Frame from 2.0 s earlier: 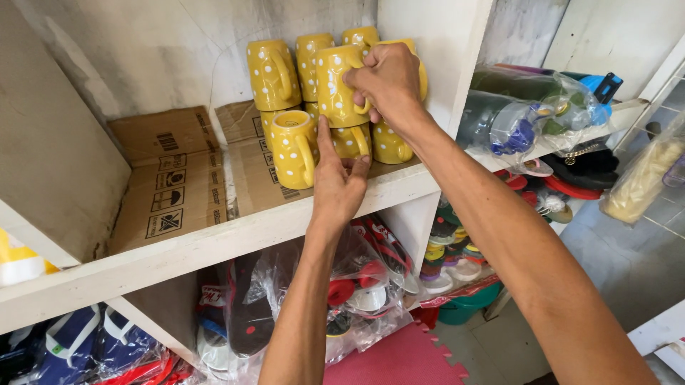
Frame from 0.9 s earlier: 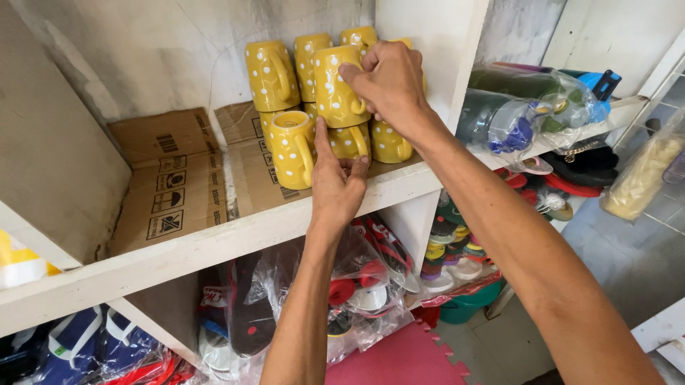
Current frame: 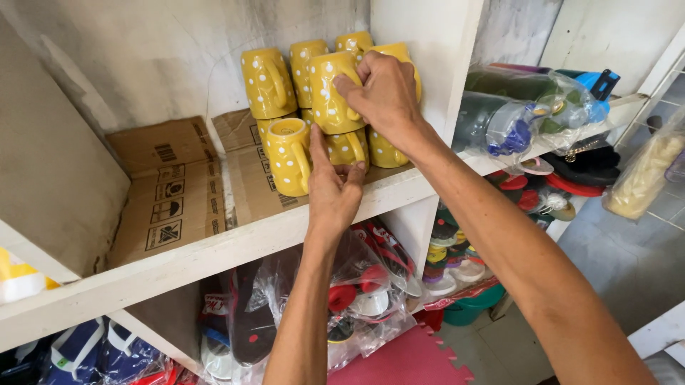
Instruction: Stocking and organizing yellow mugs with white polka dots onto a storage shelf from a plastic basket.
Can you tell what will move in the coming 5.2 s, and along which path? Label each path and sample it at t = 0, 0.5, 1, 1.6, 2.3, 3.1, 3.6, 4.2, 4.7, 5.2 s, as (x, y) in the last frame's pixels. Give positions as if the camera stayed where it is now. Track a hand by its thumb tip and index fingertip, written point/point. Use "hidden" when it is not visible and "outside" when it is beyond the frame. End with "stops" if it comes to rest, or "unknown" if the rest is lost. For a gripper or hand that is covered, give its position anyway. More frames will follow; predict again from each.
left hand: (359, 165)/(308, 125) (360, 165)/(322, 127) (359, 165)/(325, 126) (352, 166)/(303, 127) (318, 174)/(290, 170) (321, 175)/(303, 177) (321, 173)/(285, 160) (364, 165)/(345, 165) (372, 159)/(351, 163) (371, 158)/(350, 162)
right hand: (338, 80)/(361, 91) (339, 79)/(356, 95) (347, 73)/(366, 94) (378, 96)/(380, 107) (384, 140)/(381, 150) (389, 141)/(386, 150) (365, 193)/(359, 204) (402, 153)/(419, 136) (408, 149)/(420, 134) (410, 149)/(423, 134)

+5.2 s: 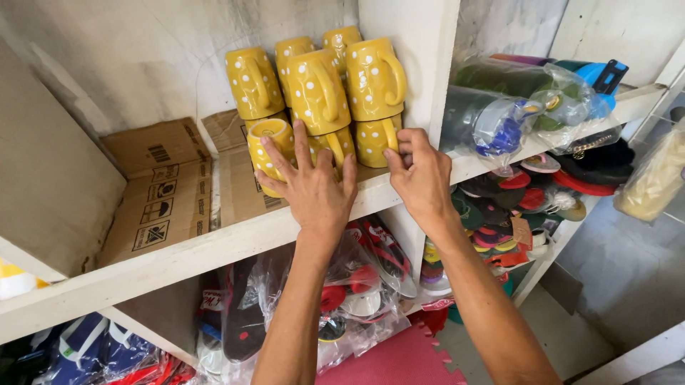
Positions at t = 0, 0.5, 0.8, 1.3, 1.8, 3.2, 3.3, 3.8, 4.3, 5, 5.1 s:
left hand: (348, 160)/(328, 164) (350, 160)/(327, 162) (348, 159)/(323, 158) (342, 159)/(324, 160) (342, 158)/(325, 160) (329, 301)/(318, 292) (316, 346)/(305, 337) outside outside outside outside
right hand: (388, 151)/(401, 134) (388, 151)/(400, 137) (386, 153)/(398, 139) (387, 152)/(394, 143) (390, 152)/(397, 145) (385, 199)/(380, 191) (364, 220)/(358, 213) outside outside outside outside

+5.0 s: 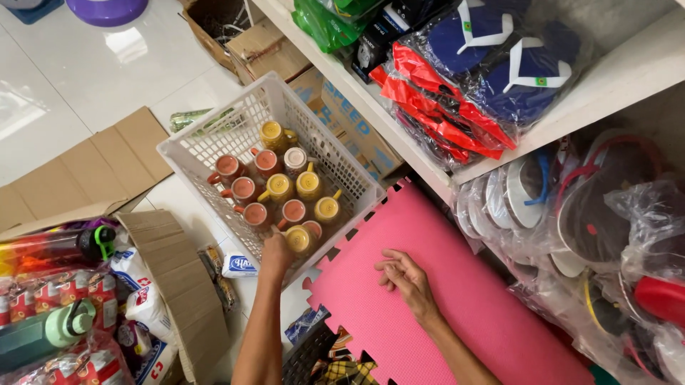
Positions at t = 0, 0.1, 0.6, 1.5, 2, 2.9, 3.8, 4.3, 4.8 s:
yellow polka-dot mug: (298, 241) (298, 239) (300, 234) (305, 229) (305, 223) (325, 217) (357, 246) (377, 273) (388, 275)
left hand: (290, 248)/(280, 236) (291, 247)/(286, 242) (290, 243)/(288, 240) (297, 244)/(291, 241) (302, 242)/(295, 245) (324, 248)/(317, 244) (349, 269)/(354, 251) (361, 268)/(367, 251) (372, 273)/(378, 253)
right hand: (389, 264)/(383, 253) (390, 264)/(383, 253) (380, 268)/(375, 259) (374, 268)/(371, 261) (360, 271)/(357, 276) (329, 245)/(325, 221) (360, 270)/(356, 241) (427, 274)/(427, 241) (396, 303)/(388, 284)

